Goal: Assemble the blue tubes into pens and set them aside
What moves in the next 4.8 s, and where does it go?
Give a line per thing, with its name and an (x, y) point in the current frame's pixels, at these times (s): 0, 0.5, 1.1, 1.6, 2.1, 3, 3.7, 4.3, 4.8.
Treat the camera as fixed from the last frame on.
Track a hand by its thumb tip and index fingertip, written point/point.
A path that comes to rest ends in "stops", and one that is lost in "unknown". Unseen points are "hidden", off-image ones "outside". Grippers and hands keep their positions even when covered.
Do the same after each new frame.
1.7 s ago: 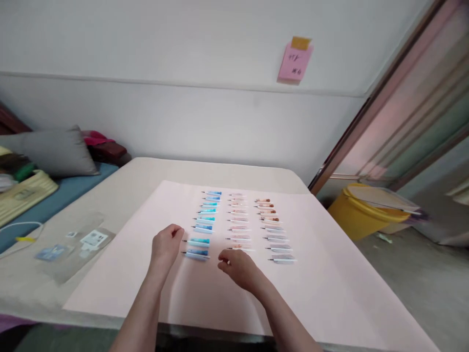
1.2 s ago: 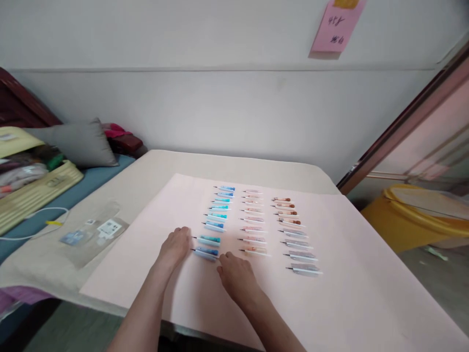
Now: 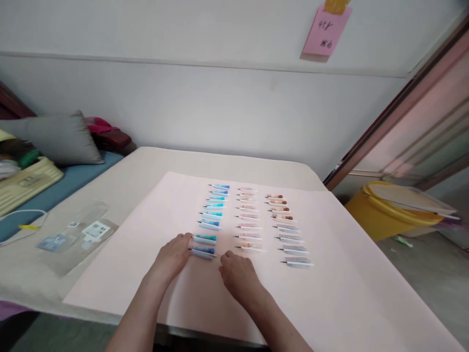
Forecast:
left hand: (188, 249)/(194, 239) (198, 255)/(203, 243) (195, 254)/(200, 242) (194, 253)/(199, 241) (194, 253)/(198, 241) (193, 253)/(199, 241) (193, 254)/(199, 242) (194, 258)/(200, 250) (198, 256)/(206, 251)
right hand: (226, 266)/(224, 267) (227, 273)/(226, 272) (266, 261)/(260, 259) (276, 256)/(264, 243) (271, 255)/(262, 241) (261, 254)/(251, 248) (254, 254)/(246, 250) (247, 258)/(240, 255) (242, 260)/(237, 260)

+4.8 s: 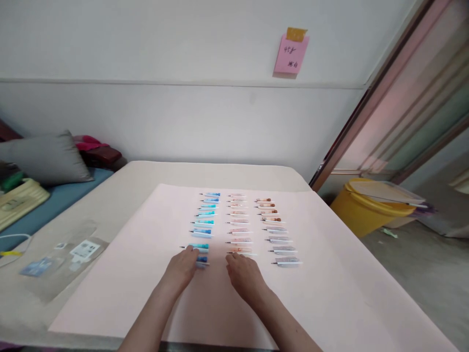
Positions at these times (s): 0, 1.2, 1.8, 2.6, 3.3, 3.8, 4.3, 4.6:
left hand: (190, 266)/(198, 260) (193, 250)/(200, 245) (190, 249)/(197, 244) (198, 260)/(205, 260) (176, 254)/(182, 250) (176, 255)/(180, 259) (186, 258)/(188, 260) (188, 257)/(191, 261)
right hand: (233, 265)/(229, 266) (229, 264)/(226, 265) (229, 265)/(225, 266) (226, 267)/(223, 268) (227, 269)/(224, 270) (222, 279)/(216, 273) stops

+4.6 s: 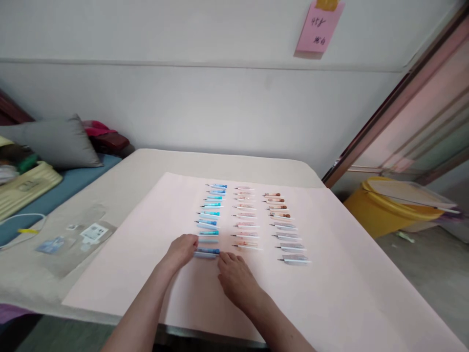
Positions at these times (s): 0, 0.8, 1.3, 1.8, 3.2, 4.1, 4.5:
pale blue pen front barrel: (205, 256) (205, 256) (205, 256) (205, 265) (201, 244) (185, 234) (186, 231)
thin white pen refill: (205, 253) (205, 253) (205, 253) (205, 264) (202, 242) (204, 236) (200, 242)
left hand: (193, 247)/(196, 250) (186, 250)/(190, 251) (189, 260)/(194, 255) (194, 255)/(198, 259) (187, 227)/(186, 224) (185, 231)/(184, 227) (185, 230)/(186, 228)
right hand: (225, 271)/(217, 263) (228, 266)/(220, 263) (226, 268)/(217, 264) (219, 268)/(216, 267) (205, 257)/(207, 262) (211, 251)/(210, 253) (210, 253)/(206, 255)

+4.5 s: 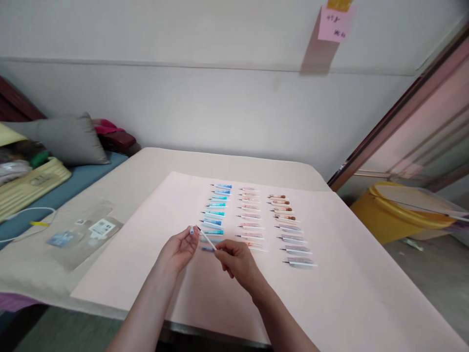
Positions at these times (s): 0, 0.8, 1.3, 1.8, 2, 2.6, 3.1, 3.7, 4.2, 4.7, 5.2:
pale blue pen front barrel: (193, 230) (205, 233) (199, 231) (191, 229) (201, 232) (202, 233) (191, 228) (201, 233) (181, 226) (185, 227) (201, 231)
left hand: (191, 228)/(192, 226) (205, 229)/(204, 227) (202, 229)/(204, 230) (195, 225)/(194, 229) (203, 229)/(204, 232) (207, 230)/(208, 234) (194, 224)/(194, 232) (206, 229)/(207, 235) (188, 222)/(188, 229) (189, 222)/(189, 228) (206, 228)/(209, 234)
right hand: (217, 252)/(213, 254) (219, 250)/(219, 256) (218, 250)/(220, 258) (218, 253)/(219, 260) (219, 250)/(221, 259) (220, 249)/(222, 258) (221, 251)/(224, 259) (220, 248)/(224, 255) (221, 251)/(225, 259) (222, 249)/(220, 255) (222, 246)/(223, 254)

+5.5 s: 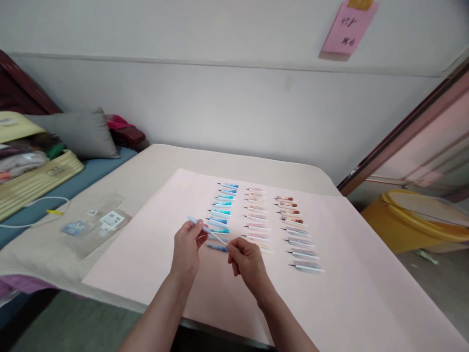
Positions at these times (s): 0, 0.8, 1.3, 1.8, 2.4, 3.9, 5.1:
pale blue pen front barrel: (197, 224) (214, 232) (173, 219) (175, 218) (181, 224) (189, 237) (189, 235)
thin white pen refill: (217, 238) (223, 242) (187, 222) (189, 223) (193, 231) (196, 250) (196, 250)
dark blue pen rear barrel: (218, 248) (218, 248) (218, 248) (209, 248) stops
left hand: (202, 221)/(205, 228) (220, 229)/(223, 234) (178, 218)/(177, 218) (182, 217)/(180, 218) (186, 223)/(184, 222) (195, 236)/(192, 236) (197, 235)/(194, 235)
right hand: (229, 245)/(230, 255) (228, 245)/(231, 246) (235, 246)/(233, 249) (224, 251)/(219, 251) (222, 253)/(217, 256) stops

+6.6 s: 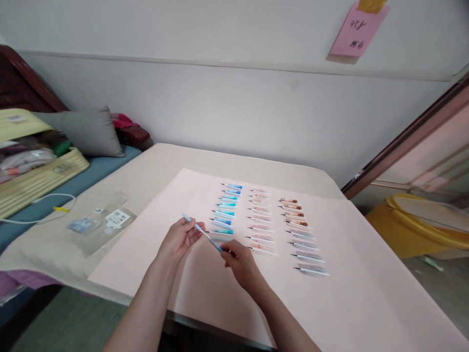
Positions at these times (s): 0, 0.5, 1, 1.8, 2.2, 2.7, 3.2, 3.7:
pale blue pen front barrel: (191, 222) (197, 221) (203, 221) (205, 219) (206, 221) (210, 224) (208, 221) (206, 224)
left hand: (196, 220)/(195, 221) (203, 219)/(202, 221) (209, 222)/(210, 224) (213, 222)/(214, 223) (214, 222)/(215, 224) (214, 222)/(217, 223) (211, 221)/(213, 216) (206, 219)/(207, 217)
right hand: (225, 254)/(218, 254) (227, 251)/(219, 251) (227, 248)/(221, 249) (226, 247)/(220, 246) (225, 246)/(219, 246) (221, 249)/(217, 257) (220, 249)/(220, 259) (220, 250)/(221, 264)

